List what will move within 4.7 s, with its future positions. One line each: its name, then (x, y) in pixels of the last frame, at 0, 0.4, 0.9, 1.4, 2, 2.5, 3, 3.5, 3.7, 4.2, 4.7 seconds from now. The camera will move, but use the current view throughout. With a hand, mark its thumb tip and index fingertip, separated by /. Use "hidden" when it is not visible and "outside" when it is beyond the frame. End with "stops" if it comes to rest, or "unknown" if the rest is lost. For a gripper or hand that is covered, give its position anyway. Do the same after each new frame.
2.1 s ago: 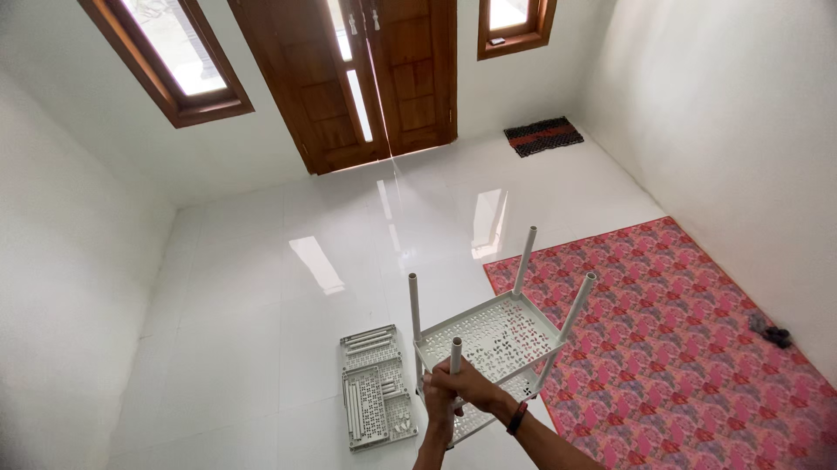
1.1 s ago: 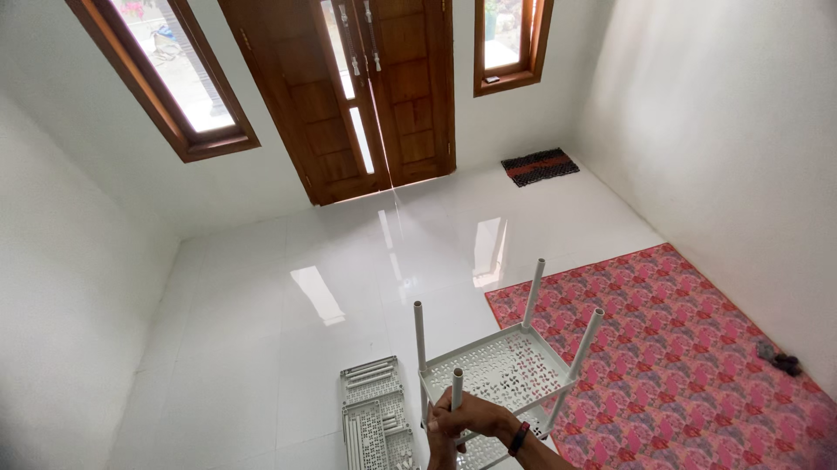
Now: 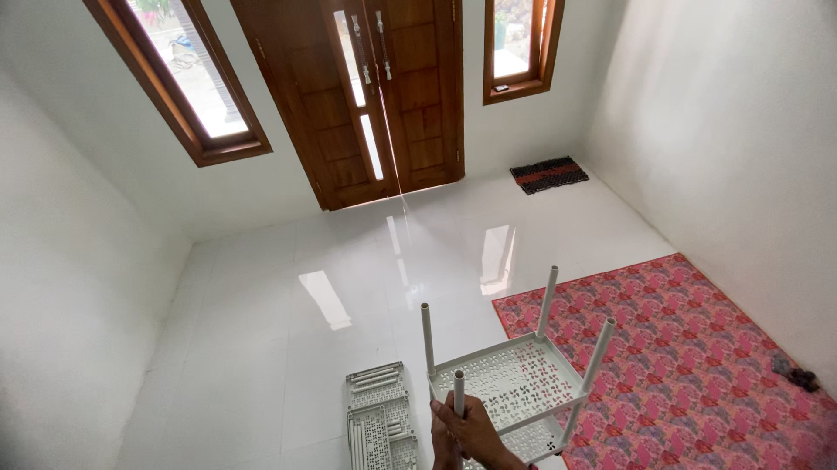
white plastic tube: (459, 398) (463, 412) (456, 405) (457, 412) (458, 408) (454, 403) (460, 413) (454, 407) (463, 414) stops
left hand: (453, 400)/(465, 407) (450, 405)/(462, 411) (450, 405)/(461, 413) (464, 409)/(467, 412) (459, 407)/(467, 410) (459, 401)/(468, 398) (465, 408)/(464, 402) (438, 408)/(459, 405) (447, 406)/(458, 413) (437, 411)/(467, 418) (448, 413)/(462, 423)
right hand: (439, 406)/(450, 424) (436, 416)/(456, 436) (441, 410)/(441, 425) (428, 432)/(455, 439) (431, 416)/(445, 435) (433, 415)/(444, 433) (431, 422)/(446, 440) (434, 414)/(445, 432) (445, 410)/(447, 431) (439, 438)/(467, 437) (438, 410)/(451, 437)

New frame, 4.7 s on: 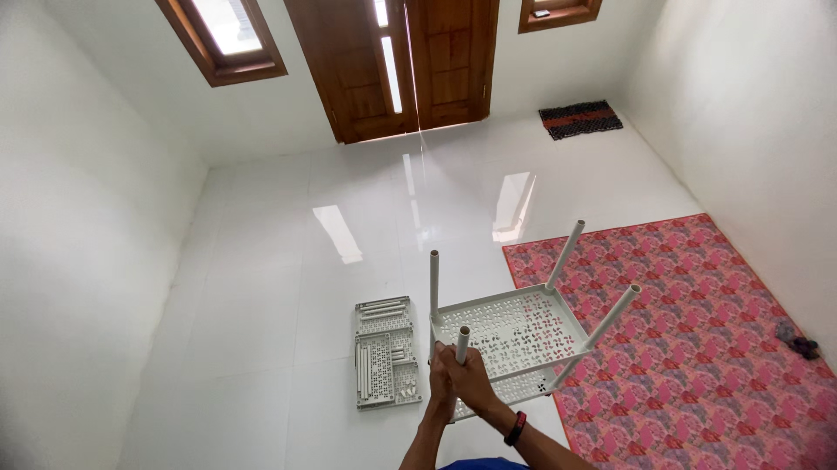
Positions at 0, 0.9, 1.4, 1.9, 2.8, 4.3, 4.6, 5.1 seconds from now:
white plastic tiered trolley rack: (507, 336) (509, 339) (507, 337) (516, 350) (522, 357) (516, 333) stops
left hand: (448, 350)/(460, 359) (453, 355)/(464, 362) (437, 351)/(461, 349) (443, 362)/(453, 359) (442, 362)/(458, 365) (456, 354)/(457, 342) (453, 349)/(461, 353) (453, 356)/(463, 359)
right hand: (438, 346)/(449, 372) (434, 359)/(453, 382) (438, 359)/(448, 377) (421, 369)/(441, 390) (436, 370)/(442, 387) (440, 363)/(454, 383) (452, 350)/(454, 378) (439, 361)/(453, 386)

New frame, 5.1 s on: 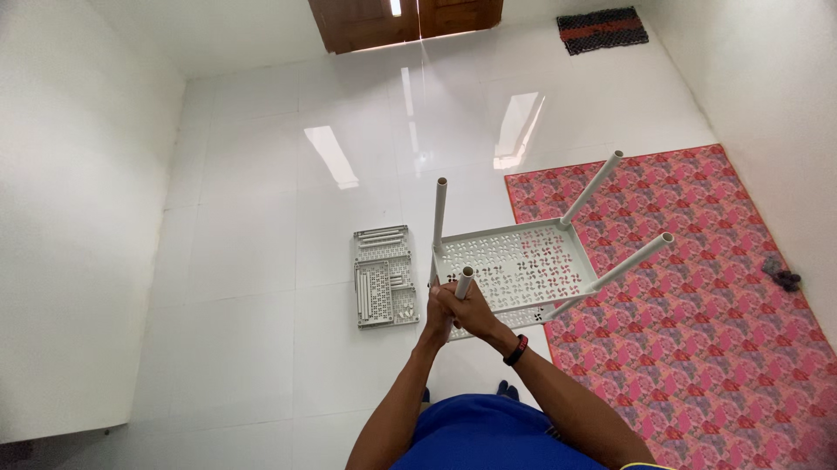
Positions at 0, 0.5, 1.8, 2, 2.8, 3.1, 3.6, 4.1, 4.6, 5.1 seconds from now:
white plastic tiered trolley rack: (513, 268) (515, 262) (497, 258) (505, 263) (460, 249) (457, 247) (454, 232) (468, 231) (472, 229) (463, 248)
white plastic tube: (462, 289) (451, 275) (448, 271) (444, 264) (465, 272) (464, 272) (427, 213) stops
left hand: (451, 284)/(460, 286) (446, 275)/(459, 279) (436, 270)/(440, 260) (439, 273)/(444, 257) (401, 278)/(405, 257) (398, 278)/(399, 255) (406, 269)/(404, 248) (429, 274)/(422, 253) (385, 255)/(392, 260) (435, 266)/(429, 232)
right hand: (437, 289)/(450, 312) (428, 280)/(443, 298) (426, 276)/(440, 294) (427, 280)/(436, 290) (484, 273)/(469, 266) (478, 272)/(467, 264) (475, 264)/(480, 280) (467, 265)/(467, 258) (495, 256)/(490, 249) (499, 258)/(493, 262)

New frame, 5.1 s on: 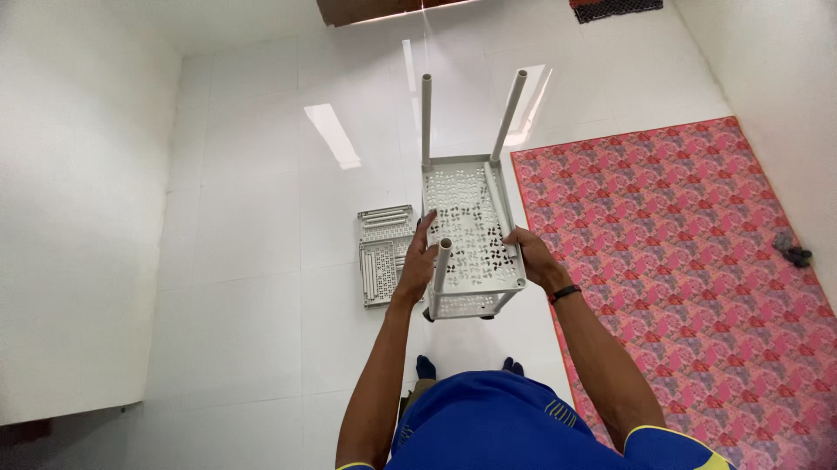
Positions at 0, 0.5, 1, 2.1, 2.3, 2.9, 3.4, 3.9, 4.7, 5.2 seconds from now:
white plastic tiered trolley rack: (469, 227) (461, 232) (458, 220) (440, 221) (440, 218) (437, 221) (432, 222) (437, 231) stops
left hand: (442, 245)/(435, 210) (441, 259)/(444, 227) (455, 248)/(410, 231) (440, 239)/(420, 224) (439, 236)/(422, 224) (437, 238)/(412, 225) (433, 238)/(405, 229) (438, 250)/(430, 239) stops
right hand: (506, 237)/(500, 241) (505, 241)/(509, 206) (469, 261)/(472, 274) (485, 235)/(498, 261) (481, 239)/(499, 259) (489, 217)/(499, 246) (488, 230)/(486, 243) (488, 243)/(511, 258) (494, 231)/(511, 253) (510, 226)/(509, 239)

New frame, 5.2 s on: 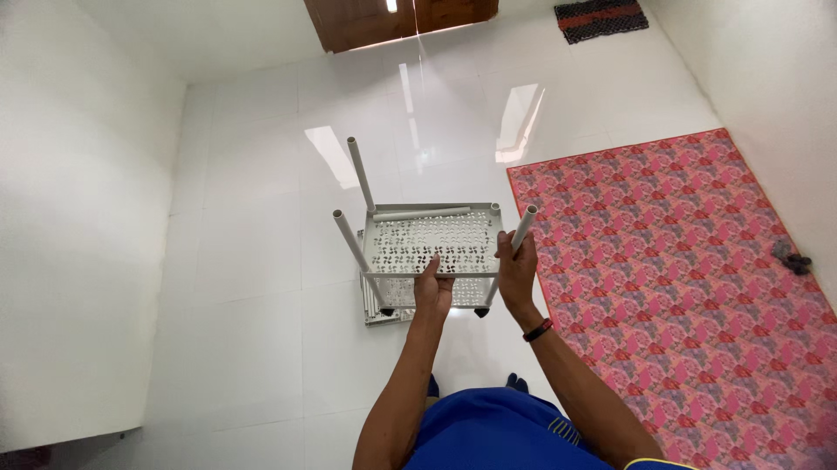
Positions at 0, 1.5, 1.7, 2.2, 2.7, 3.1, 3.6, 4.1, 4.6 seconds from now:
right hand: (505, 234)/(505, 247) (490, 240)/(503, 267) (481, 251)/(505, 268) (495, 242)/(497, 261) (478, 256)/(502, 272) (500, 244)/(496, 252) (487, 244)/(502, 268) (491, 242)/(497, 253) (490, 246)/(502, 273)

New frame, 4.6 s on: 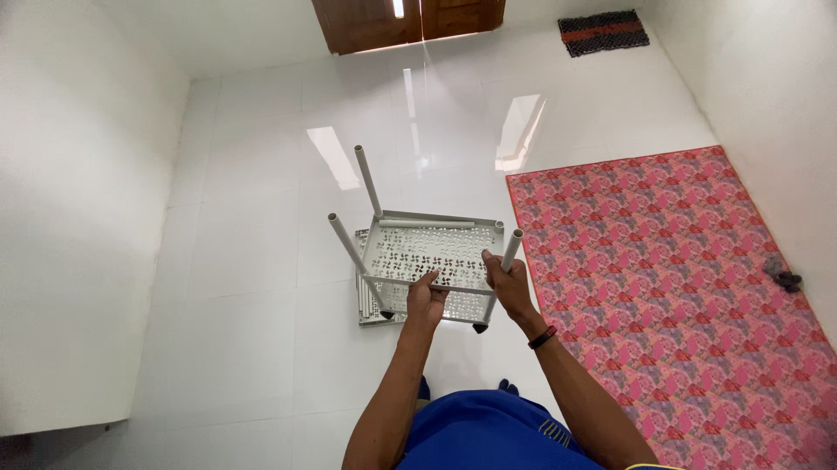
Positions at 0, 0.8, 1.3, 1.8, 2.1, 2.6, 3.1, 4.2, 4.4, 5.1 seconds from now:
right hand: (487, 254)/(498, 281) (491, 252)/(491, 273) (474, 267)/(497, 281) (487, 252)/(492, 275) (479, 256)/(492, 279) (496, 250)/(494, 261) (487, 258)/(501, 282) (483, 279)/(509, 296) (484, 282)/(509, 296) (492, 262)/(506, 289)

